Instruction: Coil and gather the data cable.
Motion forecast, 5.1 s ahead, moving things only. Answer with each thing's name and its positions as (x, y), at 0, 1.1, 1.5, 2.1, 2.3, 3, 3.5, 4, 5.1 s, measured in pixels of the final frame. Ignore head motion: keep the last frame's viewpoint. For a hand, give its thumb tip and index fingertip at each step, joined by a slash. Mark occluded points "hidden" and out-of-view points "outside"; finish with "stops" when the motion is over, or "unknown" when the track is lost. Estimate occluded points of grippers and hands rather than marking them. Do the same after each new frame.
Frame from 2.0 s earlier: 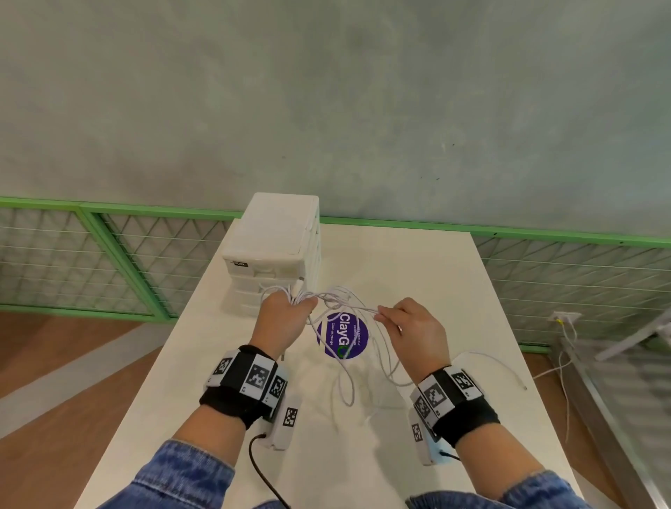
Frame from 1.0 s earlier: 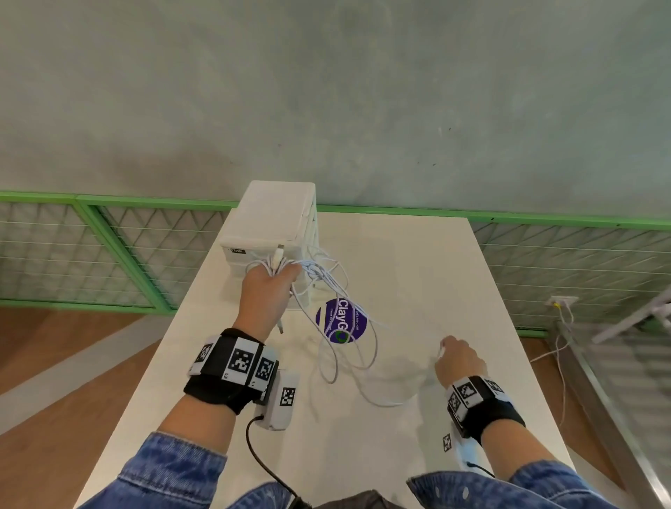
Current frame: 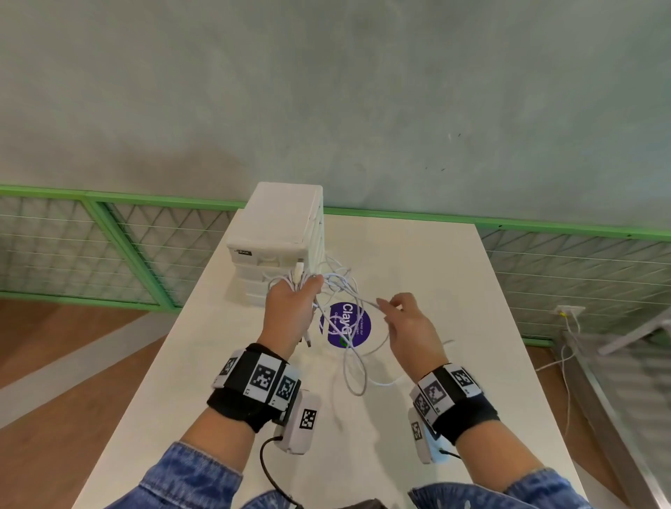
bunch of white data cables: (328, 285) (336, 283) (343, 284) (325, 280) (320, 282) (322, 288) (334, 295) (329, 297) (305, 289)
left hand: (319, 276)/(309, 291) (330, 271)/(323, 299) (338, 277)/(329, 298) (311, 269)/(306, 287) (304, 269)/(305, 286) (307, 283)/(303, 295) (343, 297)/(337, 303) (328, 290)/(321, 302) (292, 278)/(285, 290)
right hand: (389, 325)/(376, 308) (366, 324)/(360, 319) (379, 311)/(385, 315) (386, 324)/(389, 321) (406, 336)/(398, 329) (389, 309)/(376, 302) (370, 302)/(362, 305) (355, 319)/(351, 313) (408, 336)/(406, 340)

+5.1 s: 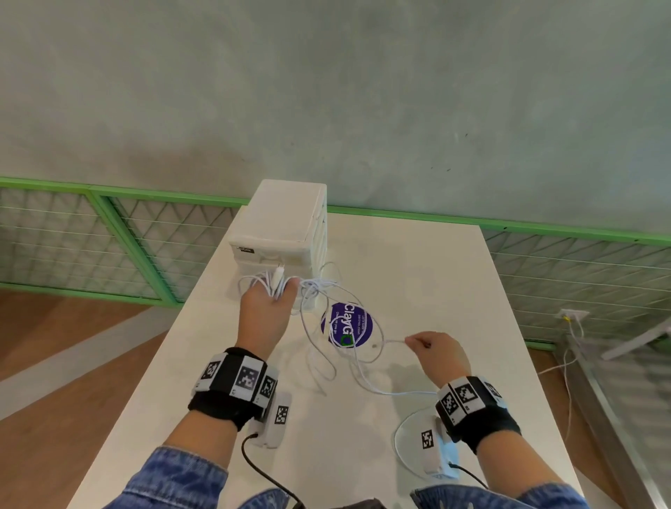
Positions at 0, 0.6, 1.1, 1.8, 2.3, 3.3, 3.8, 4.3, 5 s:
bunch of white data cables: (307, 289) (326, 282) (337, 282) (348, 285) (346, 296) (343, 296) (330, 299) (318, 292) (318, 292)
left hand: (294, 278)/(287, 289) (315, 267)/(308, 283) (332, 278)/(325, 305) (364, 306)/(349, 297) (368, 313)/(359, 306) (350, 308)/(336, 312) (313, 296)/(305, 301) (298, 288)/(288, 294) (301, 290)/(287, 294)
right hand: (410, 338)/(407, 341) (364, 313)/(355, 319) (373, 305)/(366, 306) (371, 295)/(372, 277) (363, 296)/(369, 272) (375, 297)/(368, 306) (387, 291)/(381, 303) (391, 300)/(385, 295) (389, 310)/(389, 308)

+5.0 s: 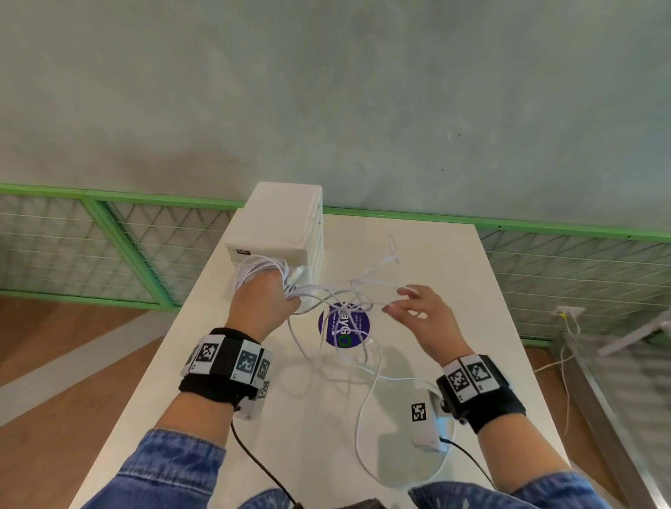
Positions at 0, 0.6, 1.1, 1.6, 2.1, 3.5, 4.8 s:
bunch of white data cables: (315, 293) (312, 289) (325, 291) (323, 290) (317, 283) (299, 275) (295, 276)
left hand: (297, 291)/(284, 295) (299, 293)/(289, 299) (328, 293)/(321, 293) (324, 292)/(317, 290) (322, 283)/(318, 278) (296, 274)/(284, 282) (289, 276)/(274, 282)
right hand: (384, 309)/(385, 307) (441, 306)/(422, 276) (357, 316)/(349, 305) (367, 308)/(357, 312) (388, 307)/(374, 301) (416, 297)/(413, 300) (448, 324)/(438, 323)

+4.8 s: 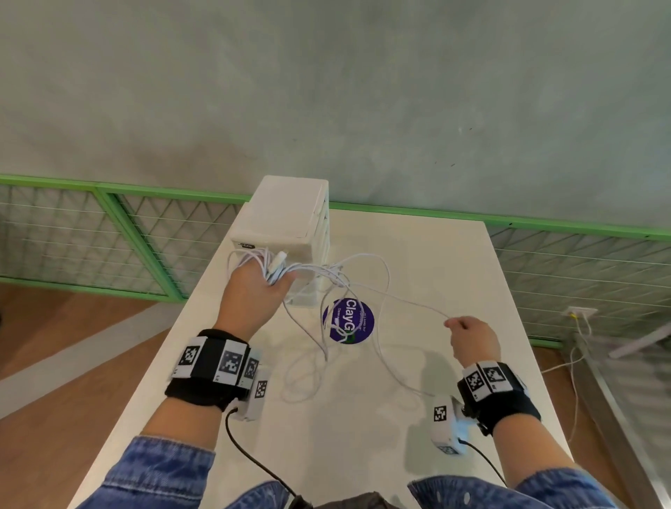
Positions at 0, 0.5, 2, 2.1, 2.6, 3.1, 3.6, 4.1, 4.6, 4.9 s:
bunch of white data cables: (299, 271) (295, 263) (281, 256) (260, 247) (304, 259) (316, 272) (328, 277) (298, 255) (307, 260) (302, 257)
left hand: (292, 271)/(277, 277) (288, 263)/(275, 271) (269, 254)/(256, 265) (251, 244)/(237, 257) (303, 260)/(295, 257) (320, 272)/(313, 256) (337, 276)/(331, 270) (294, 254)/(281, 259) (310, 260)/(301, 270) (306, 257)/(293, 261)
right hand: (454, 323)/(443, 321) (471, 364)/(466, 359) (469, 326)/(470, 330) (473, 336)/(478, 342) (431, 309)/(421, 277) (367, 299)/(361, 287) (362, 304)/(359, 297) (462, 343)/(461, 345) (434, 315)/(444, 284) (360, 308)/(358, 307)

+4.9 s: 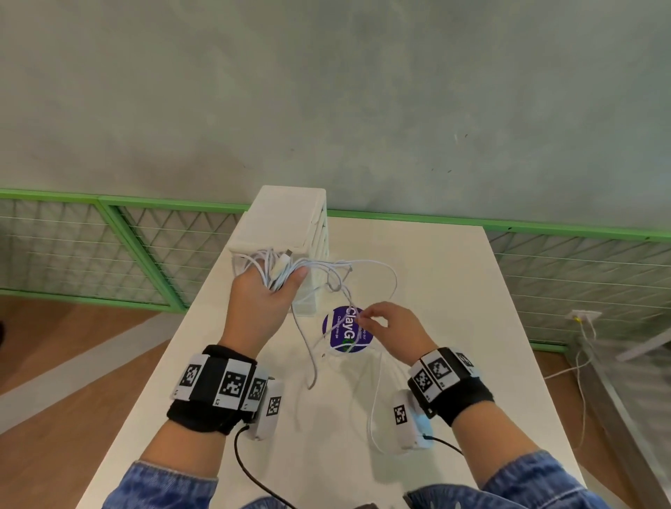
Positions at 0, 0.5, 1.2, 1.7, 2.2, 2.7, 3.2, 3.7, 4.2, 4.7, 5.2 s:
bunch of white data cables: (299, 267) (295, 277) (301, 276) (290, 275) (285, 272) (308, 277) (315, 275) (263, 262) (300, 264) (315, 275) (350, 328)
left hand: (302, 267)/(289, 271) (290, 266)/(272, 283) (309, 269)/(298, 285) (285, 263)/(274, 287) (274, 256)/(274, 282) (305, 259)/(306, 293) (317, 263)/(324, 284) (261, 247)/(269, 267) (310, 257)/(307, 280) (325, 271)/(314, 291) (366, 335)/(334, 334)
right hand: (358, 317)/(357, 315) (450, 253)/(439, 249) (378, 291)/(366, 290) (408, 316)/(397, 314) (460, 359)/(451, 354) (387, 304)/(349, 289) (382, 283)/(377, 254) (435, 321)/(430, 315) (405, 290)/(404, 281) (374, 337)/(371, 325) (408, 299)/(406, 292)

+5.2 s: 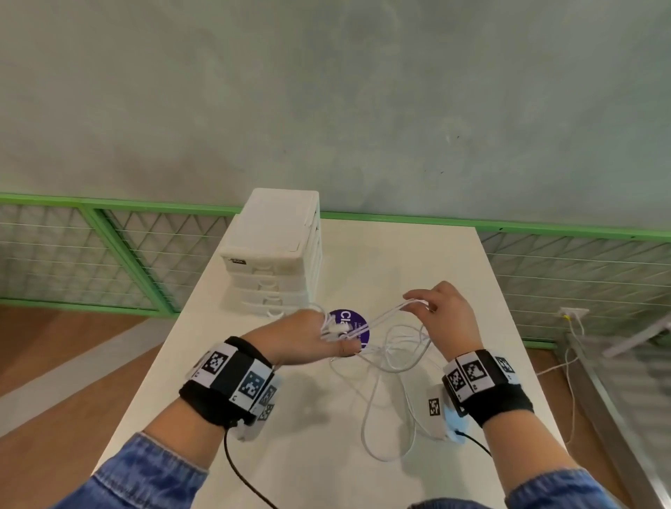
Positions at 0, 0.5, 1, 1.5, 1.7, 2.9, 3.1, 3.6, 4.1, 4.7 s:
bunch of white data cables: (346, 334) (356, 324) (331, 295) (279, 262) (277, 264) (298, 273) (269, 261) (293, 275) (315, 292) (247, 276)
left hand: (363, 342)/(330, 341) (368, 333)/(352, 350) (299, 235)/(331, 252) (259, 222)/(288, 233) (292, 241)/(298, 246) (304, 256)/(312, 268) (258, 233)/(260, 243) (298, 253)/(303, 264) (331, 283)/(335, 298) (253, 260)/(249, 275)
right hand: (404, 303)/(403, 296) (408, 297)/(406, 286) (350, 352)/(352, 359) (345, 357)/(331, 347) (357, 325)/(339, 328) (379, 356)/(381, 352) (433, 375)/(436, 377) (423, 323)/(464, 288) (366, 304)/(356, 302) (469, 350)/(462, 347)

